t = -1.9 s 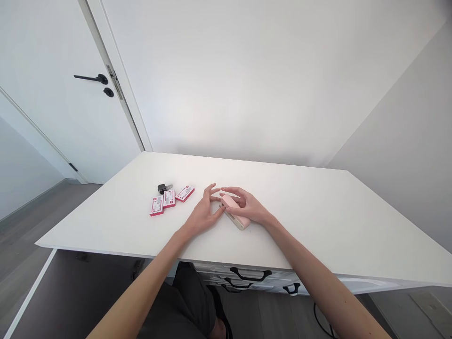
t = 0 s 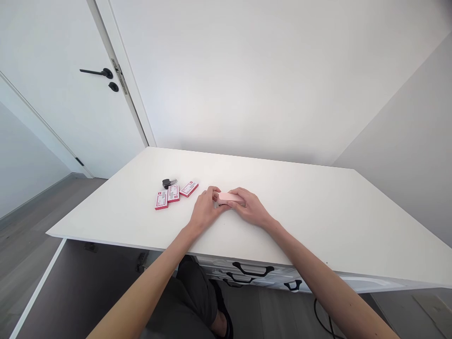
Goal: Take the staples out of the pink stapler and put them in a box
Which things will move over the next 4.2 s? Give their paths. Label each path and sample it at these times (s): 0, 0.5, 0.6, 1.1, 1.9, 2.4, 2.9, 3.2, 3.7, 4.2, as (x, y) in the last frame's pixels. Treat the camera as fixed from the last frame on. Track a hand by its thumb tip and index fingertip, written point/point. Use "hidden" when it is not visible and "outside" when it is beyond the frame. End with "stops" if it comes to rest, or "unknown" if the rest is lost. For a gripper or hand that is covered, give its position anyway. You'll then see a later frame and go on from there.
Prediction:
pink stapler: (230, 199) (231, 200) (232, 201) (230, 202) (235, 202) (234, 202) (238, 202) (241, 203) stops
left hand: (232, 204)/(221, 194) (228, 207)/(223, 196) (228, 207)/(224, 195) (228, 208)/(224, 199) (233, 211)/(225, 200) (232, 205)/(231, 198) (234, 209)/(231, 209) (235, 210)/(233, 208) (236, 212)/(237, 208) (235, 211)/(232, 212)
right hand: (229, 202)/(227, 197) (224, 203)/(227, 201) (224, 204)/(227, 201) (224, 205)/(230, 203) (236, 196)/(239, 197) (234, 196)/(235, 199) (240, 191)/(237, 196) (243, 187)/(240, 195) (243, 190)/(239, 195) (243, 194)/(239, 200)

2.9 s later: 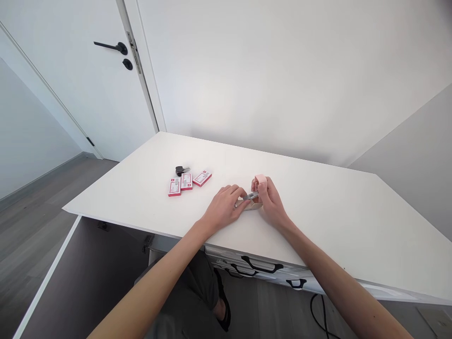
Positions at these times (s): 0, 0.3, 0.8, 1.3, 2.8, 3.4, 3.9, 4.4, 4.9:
pink stapler: (255, 194) (259, 195) (260, 194) (259, 196) (250, 186) (250, 187) (252, 184) (246, 182) (242, 170)
strip of metal staples: hidden hidden hidden hidden (225, 184) (235, 191) (242, 192) (260, 175) (269, 171)
left hand: (250, 201)/(246, 201) (250, 203)/(247, 199) (252, 204)/(252, 201) (252, 203)/(247, 204) (221, 178)/(222, 179) (236, 185)/(234, 185) (241, 186)/(237, 184) (244, 193)/(243, 196) (250, 198)/(257, 184)
right hand: (260, 182)/(255, 188) (265, 179)/(258, 187) (264, 181)/(257, 187) (263, 186)/(256, 192) (251, 186)/(251, 179) (246, 197)/(248, 183) (245, 195)/(243, 194) (263, 178)/(260, 181) (272, 172)/(270, 176)

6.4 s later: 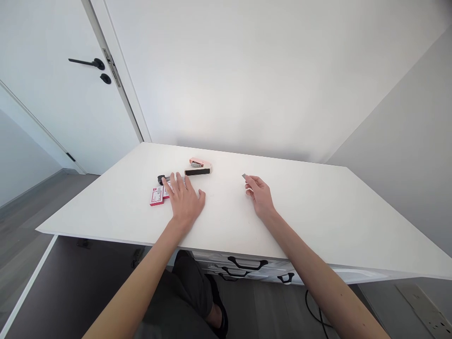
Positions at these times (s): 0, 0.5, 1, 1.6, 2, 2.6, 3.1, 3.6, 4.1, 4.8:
red and white staple box: (191, 187) (199, 188) (213, 191) (219, 203) (222, 204) (225, 215) (225, 210) (225, 211) (224, 210) (216, 203)
strip of metal staples: (244, 176) (238, 180) (235, 182) (231, 185) (227, 191) hidden hidden hidden hidden hidden
left hand: (199, 190)/(190, 176) (202, 193)/(199, 184) (212, 197)/(210, 186) (218, 206)/(219, 191) (213, 199)/(210, 188) (214, 198)/(215, 190) (216, 205)/(217, 192) (217, 206)/(220, 193) (218, 206)/(222, 197) (216, 209)/(209, 204)
right hand: (246, 177)/(246, 181) (239, 180)/(240, 185) (228, 193)/(228, 195) (231, 186)/(234, 190) (228, 191)/(229, 194) (220, 206)/(219, 200) (219, 218)/(218, 200) (219, 217)/(218, 201) (217, 217)/(218, 198) (233, 189)/(235, 186)

